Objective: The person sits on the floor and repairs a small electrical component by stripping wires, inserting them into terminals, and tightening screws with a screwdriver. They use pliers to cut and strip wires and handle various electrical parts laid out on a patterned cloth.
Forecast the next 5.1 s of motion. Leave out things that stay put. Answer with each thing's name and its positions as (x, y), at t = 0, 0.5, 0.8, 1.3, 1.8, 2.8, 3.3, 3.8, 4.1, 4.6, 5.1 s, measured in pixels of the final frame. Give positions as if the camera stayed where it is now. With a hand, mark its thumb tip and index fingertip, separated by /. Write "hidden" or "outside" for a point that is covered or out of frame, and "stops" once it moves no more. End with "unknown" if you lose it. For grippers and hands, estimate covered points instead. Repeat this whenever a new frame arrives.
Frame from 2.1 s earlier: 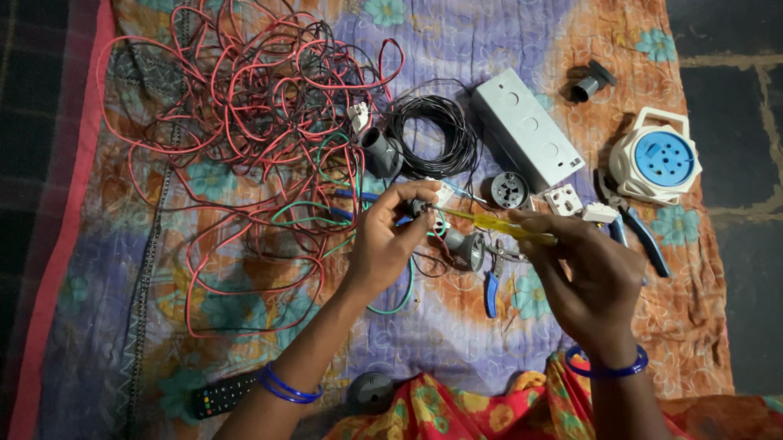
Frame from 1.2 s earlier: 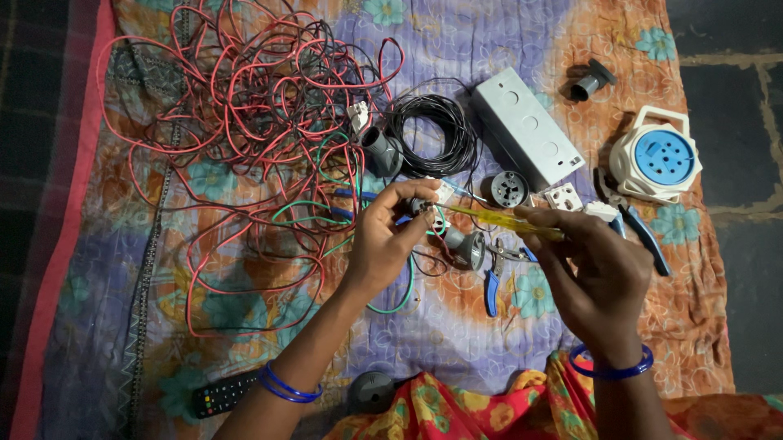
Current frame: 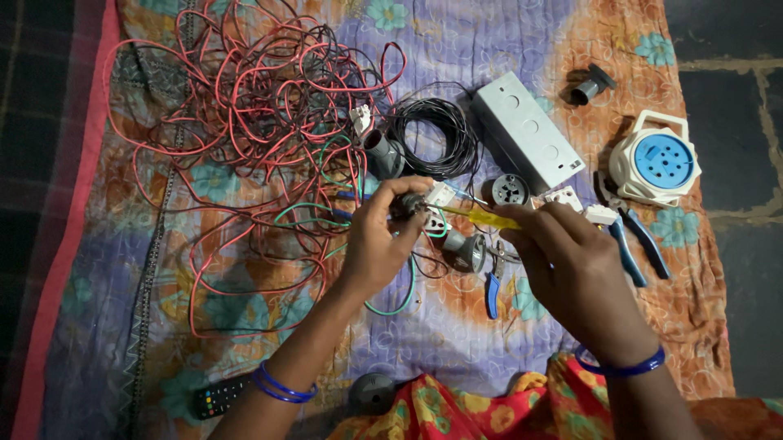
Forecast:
yellow tester screwdriver: (486, 218) (478, 223) (474, 224) (467, 227) (470, 229) (448, 219) (445, 220) (471, 236) (465, 237) (452, 225) (451, 225)
small black socket part with short red wire: (410, 204) (404, 198) (402, 199) (403, 195) (402, 188) (397, 191) (394, 186) (388, 182) (391, 183) (399, 186) (402, 187)
left hand: (423, 215)/(422, 190) (414, 209)/(414, 180) (412, 207)/(414, 180) (408, 201)/(412, 174) (407, 200)/(410, 166) (398, 201)/(408, 176) (393, 197)/(409, 170) (395, 199)/(390, 161) (400, 199)/(394, 160) (405, 203)/(404, 165) (408, 204)/(411, 171)
right hand: (507, 237)/(503, 213) (481, 235)/(496, 221) (476, 234)/(497, 230) (481, 226)/(488, 251) (462, 232)/(482, 218) (455, 222)/(460, 234) (459, 215)/(447, 239) (467, 240)/(460, 209) (469, 244)/(460, 217) (473, 237)/(459, 221) (471, 231)/(460, 222)

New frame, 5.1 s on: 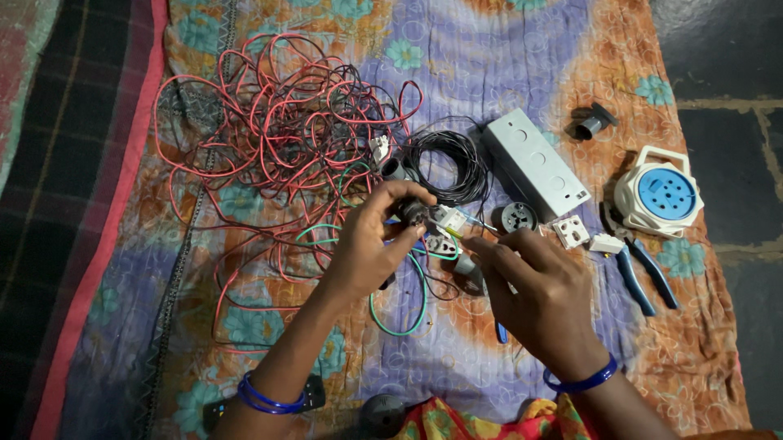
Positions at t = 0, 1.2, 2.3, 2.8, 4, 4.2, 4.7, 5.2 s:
yellow tester screwdriver: (461, 238) (464, 271) (458, 287) stops
small black socket part with short red wire: (415, 213) (365, 204) (429, 242) (424, 243) (424, 250) (425, 248) (421, 245) (417, 239)
left hand: (421, 228)/(424, 198) (380, 210)/(376, 187) (426, 240)/(434, 229) (438, 233)/(436, 235) (435, 246)/(430, 246) (428, 243)/(425, 242) (427, 234)/(426, 236) (390, 226)/(417, 221)
right hand: (480, 254)/(470, 245) (462, 279)/(460, 267) (448, 239)/(442, 241) (440, 247)/(442, 244) (435, 256)/(439, 254) (437, 257)/(438, 256) (434, 248)/(433, 243) (460, 236)/(453, 233)

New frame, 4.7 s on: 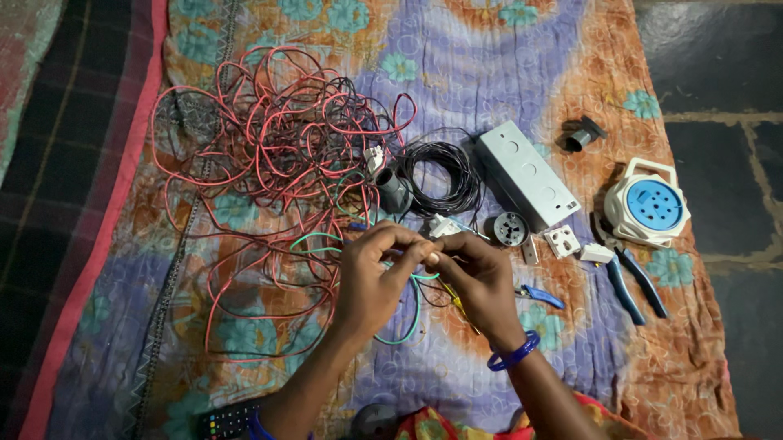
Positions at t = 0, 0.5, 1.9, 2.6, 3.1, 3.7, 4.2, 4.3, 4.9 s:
small black socket part with short red wire: (420, 254) (416, 248) (438, 252) (459, 237) (456, 241) (448, 246) (461, 238) (463, 239) (464, 249)
left hand: (426, 244)/(425, 246) (389, 235)/(415, 230) (437, 277)/(429, 240) (433, 271)/(440, 251) (446, 268)/(446, 273) (440, 277)/(443, 267) stops
right hand: (432, 257)/(431, 252) (457, 245)/(451, 242) (462, 267)/(473, 268) (464, 274)/(480, 268) (462, 278)/(475, 272) (462, 279)/(469, 267) (463, 272)/(476, 264) (462, 273)/(474, 265) (469, 276)/(470, 267)

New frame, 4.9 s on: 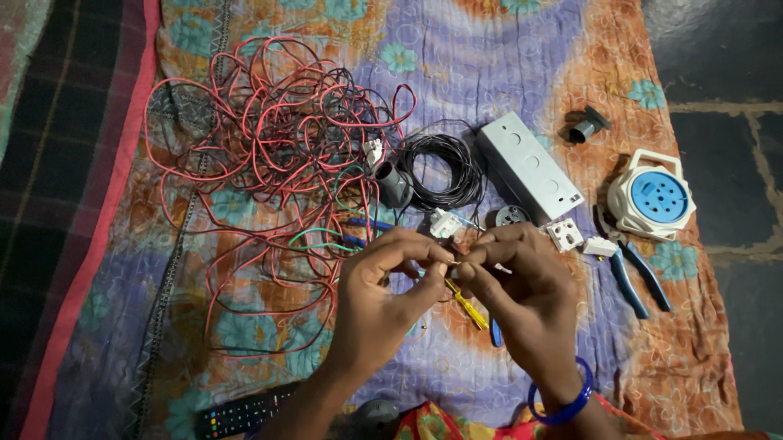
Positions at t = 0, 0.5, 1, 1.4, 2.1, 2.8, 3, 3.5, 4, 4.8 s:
small black socket part with short red wire: (462, 243) (452, 249) (444, 275) (453, 274) (445, 270) (457, 274) (461, 276) (460, 276) (468, 281) (458, 267)
left hand: (442, 270)/(444, 260) (444, 278)/(440, 265) (444, 292)/(443, 276) (446, 293)/(455, 282) (423, 270)/(446, 234) (452, 298)/(450, 254) (456, 298)/(452, 253) (455, 299)/(455, 253) (464, 302)/(463, 262) (447, 287)/(453, 240)
right hand: (467, 270)/(469, 262) (462, 277)/(468, 268) (470, 284)/(467, 278) (469, 286)/(466, 284) (481, 270)/(479, 266) (489, 282)/(499, 275) (490, 285)/(500, 277) (489, 286)/(498, 278) (493, 291)/(496, 281) (492, 282)/(492, 263)

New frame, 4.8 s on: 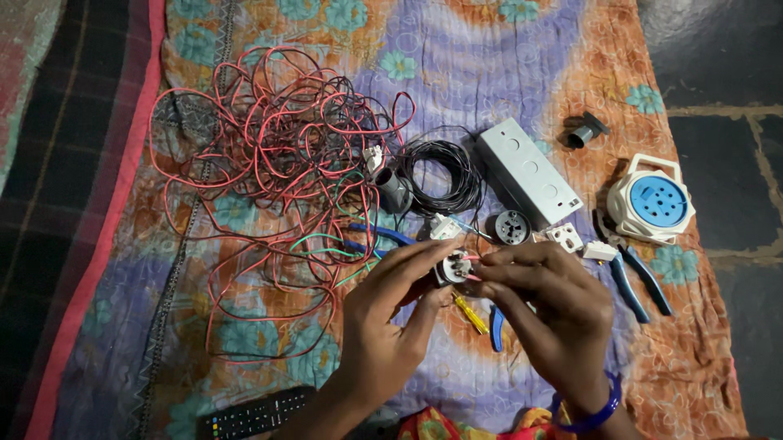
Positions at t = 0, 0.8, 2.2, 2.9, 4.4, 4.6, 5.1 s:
small black socket part with short red wire: (454, 268) (446, 262) (407, 216) (428, 224) (430, 227) (431, 226) (436, 229)
left hand: (443, 288)/(449, 241) (446, 274)/(444, 236) (414, 230)/(408, 200) (432, 240)/(426, 208) (431, 241)/(427, 209) (435, 242)/(429, 209) (441, 246)/(435, 213)
right hand: (488, 283)/(488, 263) (468, 269)/(471, 252) (418, 306)/(412, 301) (458, 230)/(470, 227) (469, 230)/(465, 219) (466, 234)/(462, 222) (457, 239)/(453, 220)

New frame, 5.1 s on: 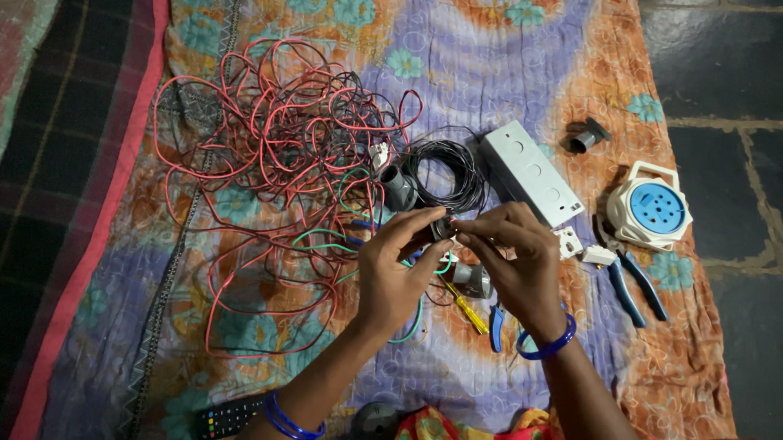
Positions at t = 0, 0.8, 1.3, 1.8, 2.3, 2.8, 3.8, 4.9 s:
right hand: (462, 238)/(458, 218) (465, 238)/(463, 221) (460, 242)/(466, 236) (456, 244)/(466, 240) (459, 242)/(467, 234) (457, 245)/(461, 237) (463, 241)/(465, 229) (454, 239)/(468, 235)

